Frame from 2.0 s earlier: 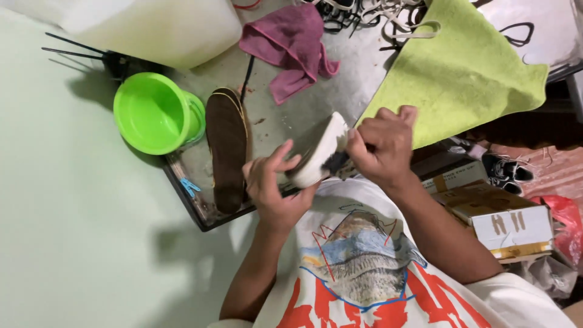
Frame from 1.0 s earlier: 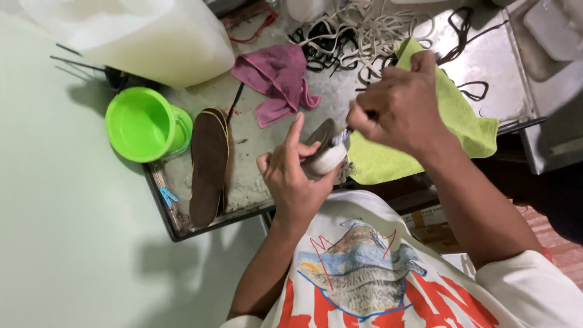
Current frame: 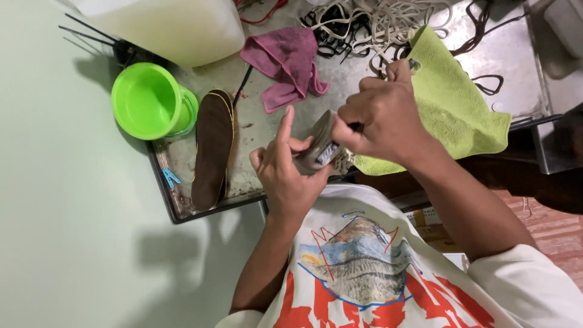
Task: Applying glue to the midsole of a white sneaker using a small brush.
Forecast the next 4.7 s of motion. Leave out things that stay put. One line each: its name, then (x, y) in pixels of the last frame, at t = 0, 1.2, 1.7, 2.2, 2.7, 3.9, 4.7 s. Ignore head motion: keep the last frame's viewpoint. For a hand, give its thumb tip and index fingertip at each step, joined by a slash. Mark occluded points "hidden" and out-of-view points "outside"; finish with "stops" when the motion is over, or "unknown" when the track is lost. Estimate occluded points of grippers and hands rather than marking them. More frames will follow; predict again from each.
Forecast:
white sneaker: (321, 148) (308, 162) (314, 164) (312, 163) (299, 161) stops
small black brush: (332, 150) (311, 168) (322, 133) (318, 145) (298, 162) (302, 164) (301, 135)
left hand: (324, 149)/(288, 113) (318, 168)/(270, 140) (317, 172)/(262, 143) (314, 172)/(259, 143) (306, 176)/(255, 146) (299, 179)/(242, 154) (300, 181)/(240, 156)
right hand: (339, 109)/(351, 121) (321, 130)/(335, 142) (327, 113)/(353, 127) (320, 126)/(344, 141) (315, 134)/(339, 146) (317, 138)/(336, 154) (316, 126)/(335, 148)

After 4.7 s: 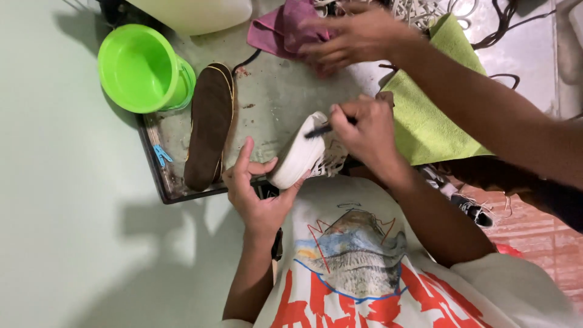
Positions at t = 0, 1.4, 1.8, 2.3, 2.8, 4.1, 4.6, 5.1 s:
white sneaker: (306, 153) (288, 157) (294, 157) (300, 150) hidden (274, 177) (296, 152) (273, 127)
small black brush: (326, 128) (382, 121) (393, 128) (393, 128) (393, 128) (393, 128) (393, 128) (391, 134)
pink cloth: (288, 32) (288, 32) (288, 32) (296, 44) (304, 129) (312, 136) (316, 70) (312, 62)
left hand: (307, 174)/(246, 144) (259, 179)/(193, 142) (274, 180)/(214, 140) (289, 161)/(242, 132) (289, 146)/(249, 125) (276, 186)/(226, 155) (271, 169)/(217, 140) (244, 137)/(208, 123)
right hand: (328, 116)/(347, 142) (367, 107)/(377, 128) (339, 97)/(351, 77) (313, 41)/(318, 36) (285, 172)/(269, 159) (304, 159)/(305, 153) (337, 71)/(336, 33) (397, 135)/(398, 131)

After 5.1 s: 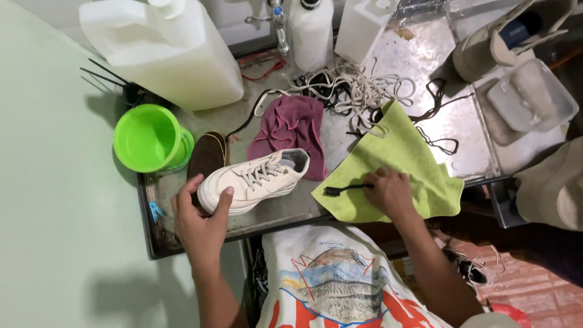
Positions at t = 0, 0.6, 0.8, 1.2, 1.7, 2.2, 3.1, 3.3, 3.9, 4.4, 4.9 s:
white sneaker: (252, 180) (255, 172) (263, 171) (266, 161) (287, 182) (296, 186) (296, 184) (296, 184) stops
small black brush: (360, 187) (344, 163) (342, 159) (357, 157) (348, 188) (350, 201) (343, 203) (344, 188) (343, 189) (337, 196) (332, 196)
left hand: (227, 189)/(198, 177) (250, 206)/(209, 171) (281, 201)/(245, 173) (289, 175)/(254, 157) (312, 214)/(294, 196) (325, 213)/(312, 204) (325, 217)/(307, 206) (327, 217)/(309, 205) (319, 220)/(303, 204) (310, 217)/(294, 204) (310, 215)/(294, 202)
right hand: (366, 188)/(367, 185) (359, 172)/(362, 167) (357, 171)/(356, 161) (368, 164)/(362, 153) (352, 181)/(365, 184) (357, 190)/(381, 189) (337, 191)/(366, 193) (344, 177)/(371, 182) (341, 181)/(366, 185) (332, 189)/(354, 194) (323, 194)/(347, 198)

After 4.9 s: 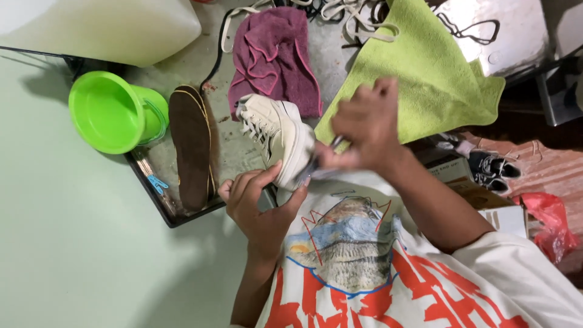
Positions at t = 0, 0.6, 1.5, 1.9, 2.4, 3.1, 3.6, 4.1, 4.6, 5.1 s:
white sneaker: (280, 138) (281, 140) (277, 143) (281, 143) (278, 146) (265, 151) (264, 156) (257, 153) (255, 156) (250, 162)
small black brush: (326, 151) (324, 146) (321, 159) (326, 147) (315, 149) (300, 150) (288, 172) (279, 169) (282, 146) (280, 135)
left hand: (304, 178)/(281, 168) (307, 180)/(284, 169) (303, 188)/(285, 175) (308, 188)/(293, 178) (300, 195)/(286, 189) (267, 212)/(251, 203) (257, 215)/(245, 208) (249, 216)/(236, 209) (239, 213)/(225, 206) (229, 215)/(215, 200)
right hand: (316, 149)/(347, 146) (321, 132)/(352, 134) (317, 145)/(348, 146) (325, 131)/(349, 131) (310, 142)/(337, 136) (296, 140)/(319, 143) (280, 158)/(307, 155) (275, 156)/(297, 154) (283, 134)/(305, 136) (284, 124)/(295, 128)

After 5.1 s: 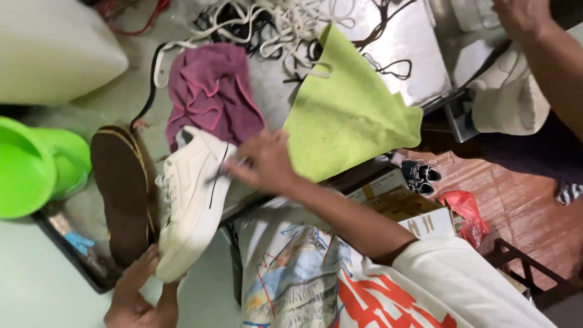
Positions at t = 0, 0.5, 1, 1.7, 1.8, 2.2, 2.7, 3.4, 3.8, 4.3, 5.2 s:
white sneaker: (193, 200) (193, 198) (195, 194) (195, 200) (194, 194) (192, 186) (191, 192) (204, 152) (193, 169) (196, 189) (168, 189)
small black brush: (224, 172) (294, 111) (442, 45) outside outside outside (477, 2) outside (258, 165) (255, 187) (233, 186)
left hand: (173, 265)/(154, 251) (153, 287)/(151, 244) (149, 293)/(150, 245) (171, 265)/(159, 239) (179, 262)/(153, 240) (179, 252)/(148, 233) (178, 266)/(149, 236) (205, 206)/(177, 192) (219, 211)/(187, 200) (213, 242)/(181, 234) (146, 253)/(124, 245)
right hand: (227, 161)/(240, 162) (300, 109)/(305, 116) (452, 61)/(454, 44) (458, 23)/outside (441, 22)/outside (460, 27)/(475, 3) (476, 22)/(474, 13) (429, 24)/(426, 7) (272, 159)/(272, 155) (260, 185)/(259, 181) (240, 181)/(245, 185)

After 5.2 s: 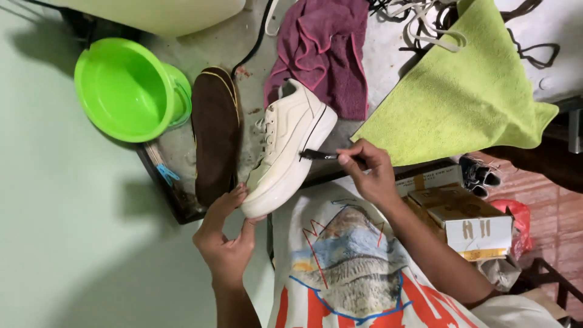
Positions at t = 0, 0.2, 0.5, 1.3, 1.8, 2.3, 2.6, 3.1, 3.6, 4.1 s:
white sneaker: (289, 149) (289, 148) (287, 149) (290, 144) (294, 138) (291, 141) (288, 140) (288, 139) (288, 141) (292, 144)
small black brush: (333, 156) (351, 137) (352, 132) (335, 151) (304, 169) (326, 147) (331, 138) (348, 122) (328, 146) (307, 176)
left hand: (259, 207)/(245, 196) (253, 204)/(246, 196) (254, 201)/(241, 192) (245, 192)/(230, 181) (258, 194)/(236, 174) (246, 188)/(238, 179) (241, 184)/(235, 176) (237, 181)/(230, 174) (240, 185)/(233, 174) (243, 191)/(240, 181)
right hand: (343, 152)/(345, 157) (357, 138)/(359, 143) (353, 136)/(360, 137) (341, 148)/(345, 143) (311, 167)/(315, 162) (326, 146)/(328, 143) (337, 136)/(337, 135) (351, 120)/(354, 118) (326, 141)/(330, 138) (311, 171)/(317, 167)

